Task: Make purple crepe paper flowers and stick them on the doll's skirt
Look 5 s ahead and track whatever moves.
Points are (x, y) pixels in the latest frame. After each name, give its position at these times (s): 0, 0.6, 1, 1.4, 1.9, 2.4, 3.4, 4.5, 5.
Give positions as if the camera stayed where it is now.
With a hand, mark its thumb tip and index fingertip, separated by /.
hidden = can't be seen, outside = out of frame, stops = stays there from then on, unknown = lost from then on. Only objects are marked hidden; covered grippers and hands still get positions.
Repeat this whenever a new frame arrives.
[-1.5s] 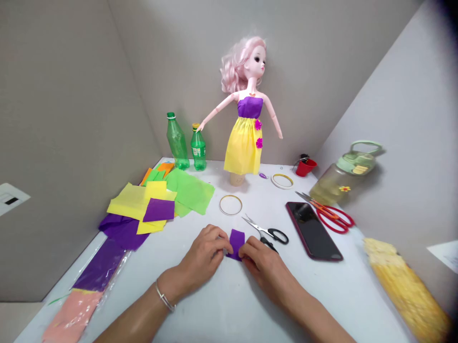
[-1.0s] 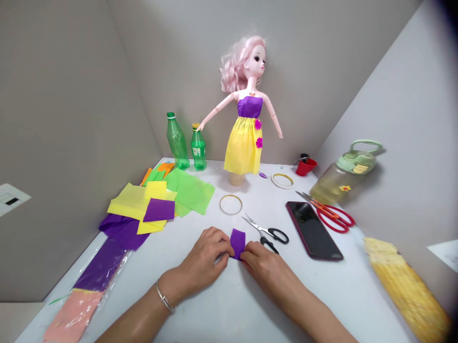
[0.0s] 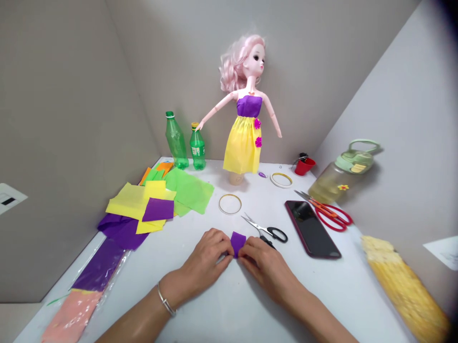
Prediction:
left hand: (231, 255)/(233, 259) (229, 252)/(231, 257) (227, 253)/(231, 261) (224, 251)/(231, 257) (223, 253)/(238, 260) (222, 255)/(240, 262) (220, 251)/(236, 253) (232, 258)/(233, 257) (233, 256)/(234, 258)

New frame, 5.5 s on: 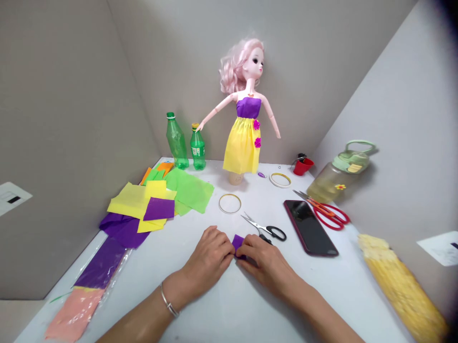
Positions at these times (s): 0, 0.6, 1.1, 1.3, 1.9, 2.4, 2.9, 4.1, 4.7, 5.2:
small purple crepe paper piece: (238, 244) (238, 245) (237, 274) (233, 267) (233, 267) (233, 267) (233, 267) (233, 267) (233, 268) (234, 262)
left hand: (231, 251)/(234, 257) (231, 252)/(233, 256) (232, 257)/(232, 260) (227, 251)/(229, 255) (225, 249)/(227, 256) (225, 250)/(226, 259) (230, 249)/(227, 249) stops
right hand: (242, 259)/(238, 259) (244, 253)/(243, 261) (243, 256)/(242, 263) (244, 253)/(241, 258) (245, 253)/(243, 260) (246, 257)/(248, 265) (246, 257)/(247, 266) (247, 251)/(243, 256) (244, 255)/(243, 257) (243, 252)/(241, 257)

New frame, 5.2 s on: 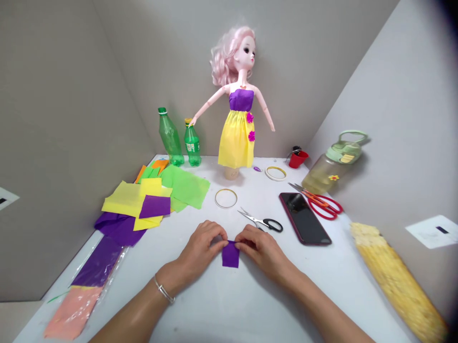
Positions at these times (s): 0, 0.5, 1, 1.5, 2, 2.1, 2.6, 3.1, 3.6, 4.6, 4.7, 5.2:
small purple crepe paper piece: (230, 254) (231, 242) stops
left hand: (226, 241)/(226, 244) (226, 237)/(228, 240) (227, 245)/(226, 251) (227, 249)/(227, 253) (223, 251)/(224, 254) (223, 251)/(224, 254) (225, 250)/(222, 252) (223, 248)/(221, 251) (221, 247)/(225, 251) (224, 250)/(225, 252) stops
right hand: (239, 244)/(237, 249) (241, 239)/(237, 241) (241, 254)/(237, 249) (239, 251)/(237, 257) (238, 250)/(237, 256) (239, 249)/(237, 256) (238, 248)/(238, 254) (238, 248)/(238, 253) (239, 250)/(228, 255) (239, 251)/(240, 259) (238, 250)/(238, 256) (245, 254)/(240, 260)

